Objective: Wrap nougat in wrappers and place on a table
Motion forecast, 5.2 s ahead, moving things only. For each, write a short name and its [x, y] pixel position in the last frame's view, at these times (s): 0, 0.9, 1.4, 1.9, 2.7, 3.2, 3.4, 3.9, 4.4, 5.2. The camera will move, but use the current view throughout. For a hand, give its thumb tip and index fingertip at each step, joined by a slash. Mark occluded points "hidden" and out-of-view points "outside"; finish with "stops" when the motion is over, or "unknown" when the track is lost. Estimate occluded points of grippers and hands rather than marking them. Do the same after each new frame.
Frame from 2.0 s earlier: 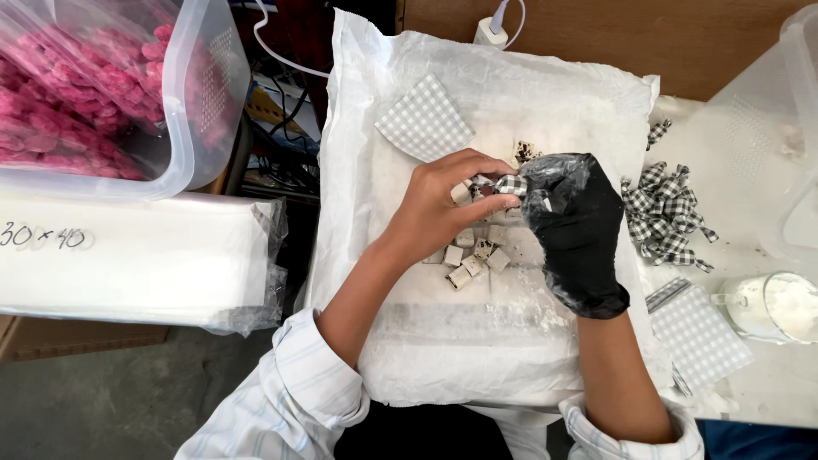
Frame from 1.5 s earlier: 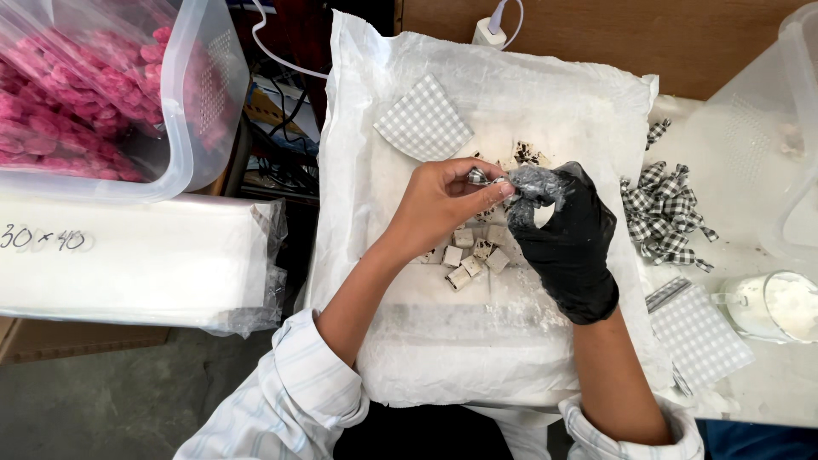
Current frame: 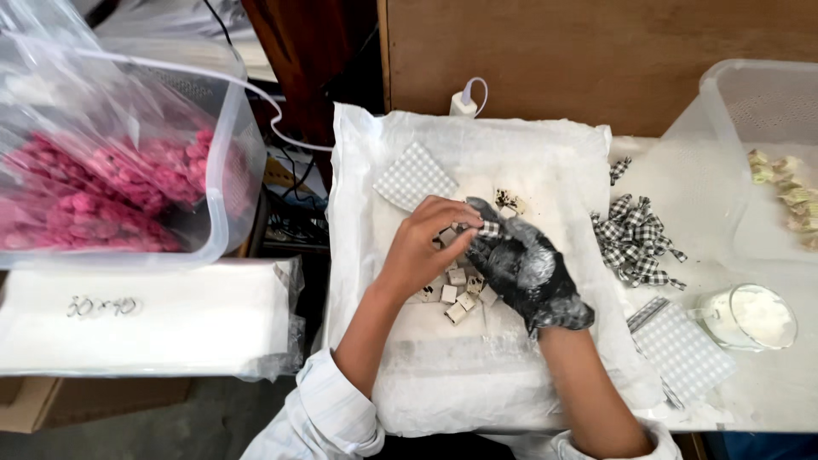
stack of checkered wrappers: [414, 178] [414, 178] [413, 167] [417, 134] [461, 211] [465, 215] [467, 216] [462, 219] [414, 170] [406, 163]
left hand: [474, 228]/[478, 220] [393, 171]/[399, 159] [375, 177]/[349, 142] [375, 158]/[371, 143] [471, 249]/[435, 252] [478, 252]/[435, 255] [477, 250]/[437, 255] [458, 231]/[442, 248] [398, 178]/[398, 179] [378, 172]/[389, 196]
right hand: [522, 214]/[480, 193] [471, 217]/[461, 184] [426, 198]/[436, 163] [417, 161]/[421, 149] [439, 233]/[439, 219] [436, 253]/[446, 237] [443, 251]/[451, 231] [464, 241]/[464, 213] [497, 186]/[504, 169] [528, 219]/[514, 202]

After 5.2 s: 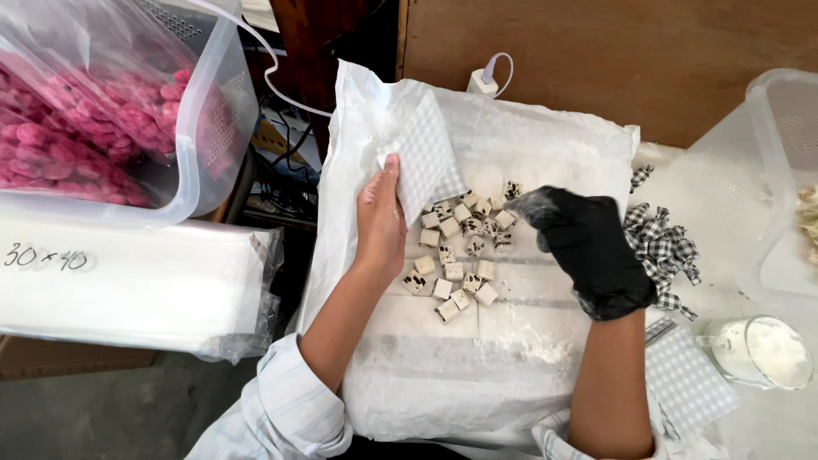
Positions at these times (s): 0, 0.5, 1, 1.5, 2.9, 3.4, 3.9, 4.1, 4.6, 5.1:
stack of checkered wrappers: [422, 156] hidden hidden hidden [407, 164] stops
single checkered wrapper: [429, 158] [431, 161] [435, 163] [436, 164] [437, 158] [441, 160] [458, 164] [463, 189] [485, 200] [485, 189]
white nougat cube with dark specks: hidden hidden hidden hidden hidden hidden [535, 207] [525, 208] [496, 209] [519, 199]
left hand: [392, 161]/[400, 188] [390, 168]/[409, 173] [391, 167]/[408, 175] [391, 171]/[409, 178] [389, 166]/[408, 167] [394, 167]/[415, 167] [405, 167]/[423, 174] [425, 170]/[423, 209] [440, 182]/[453, 204] [441, 194]/[461, 199]
right hand: [543, 230]/[529, 210] [513, 259]/[521, 221] [516, 257]/[518, 223] [511, 265]/[511, 228] [545, 275]/[523, 259] [509, 263]/[514, 233] [530, 215]/[523, 189] [545, 196]/[546, 181] [479, 205]/[508, 192] [504, 200]/[540, 195]

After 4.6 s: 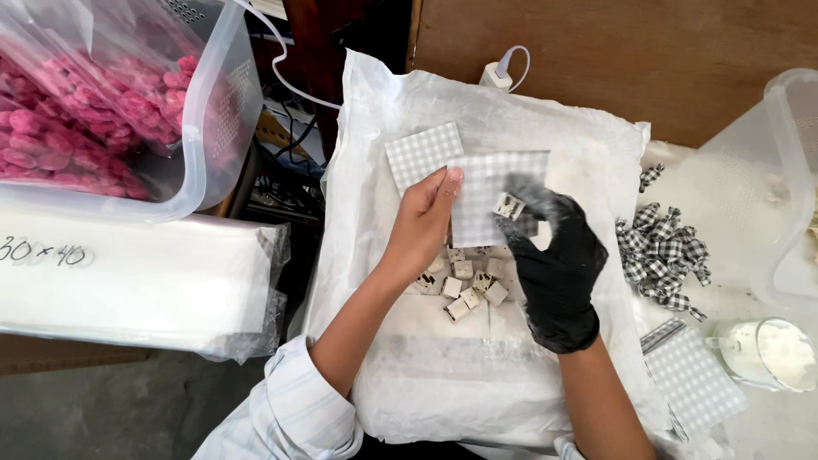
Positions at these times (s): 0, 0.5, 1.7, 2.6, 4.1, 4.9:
single checkered wrapper: [496, 195] [494, 184] [508, 198] [494, 208] [492, 203] [503, 212]
white nougat cube with dark specks: [509, 206] [531, 196] [518, 204] [500, 207] [499, 209] hidden
left hand: [450, 176]/[462, 198] [450, 188]/[469, 193] [471, 192]/[489, 184] [475, 195]/[499, 153] [467, 201]/[482, 171] [493, 220]/[475, 156]
right hand: [491, 201]/[523, 189] [516, 196]/[554, 192] [506, 210]/[541, 198] [491, 213]/[535, 173] [502, 214]/[555, 178] [508, 213]/[554, 183]

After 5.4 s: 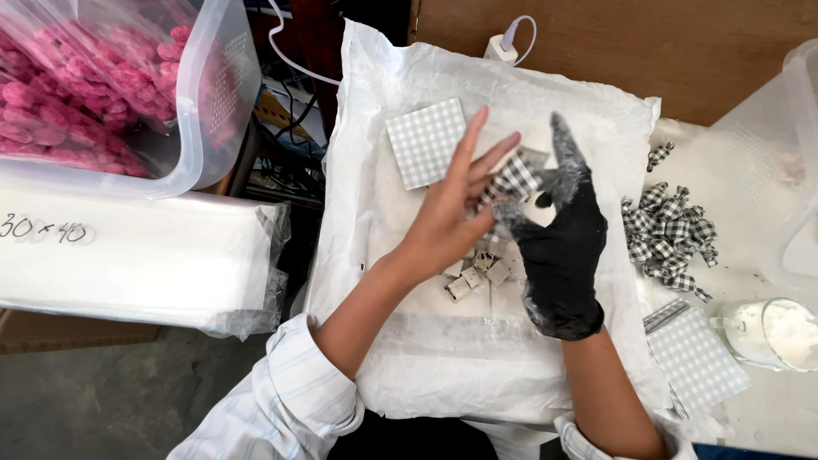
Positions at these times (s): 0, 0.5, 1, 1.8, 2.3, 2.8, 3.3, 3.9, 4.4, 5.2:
single checkered wrapper: [511, 187] [494, 159] [480, 140] [510, 159] [510, 160] [506, 156] [506, 161] [513, 159] [510, 155] [526, 177]
left hand: [507, 207]/[477, 105] [490, 179]/[440, 101] [466, 158]/[432, 104] [509, 192]/[500, 171] [507, 190]/[485, 144] [497, 198]/[484, 154] [502, 204]/[491, 164] [502, 198]/[495, 177] [502, 183]/[501, 171] [515, 186]/[516, 174]
right hand: [517, 178]/[559, 131] [521, 182]/[556, 124] [492, 195]/[537, 142] [543, 177]/[547, 155] [511, 208]/[539, 191] [509, 199]/[529, 180] [517, 198]/[541, 183] [519, 187]/[531, 177] [517, 194]/[543, 174] [542, 189]/[547, 177]

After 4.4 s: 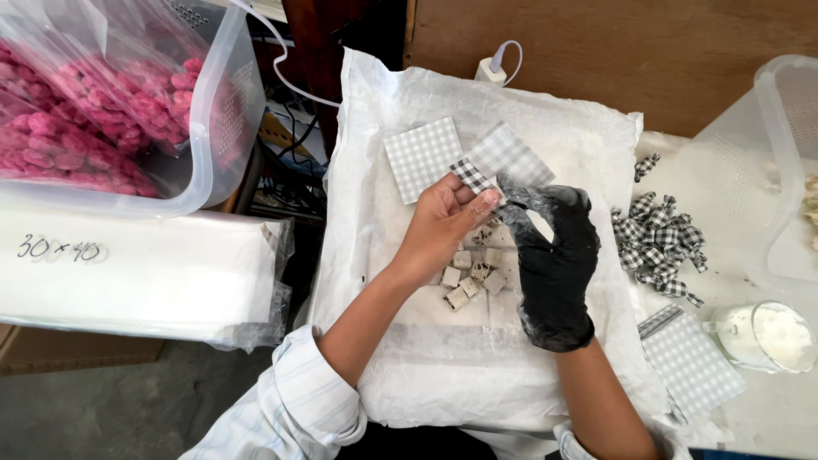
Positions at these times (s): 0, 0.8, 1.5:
single checkered wrapper: [501, 170] [517, 190] [486, 180]
right hand: [509, 206]/[533, 187] [532, 201]/[536, 190] [506, 220]/[520, 195]

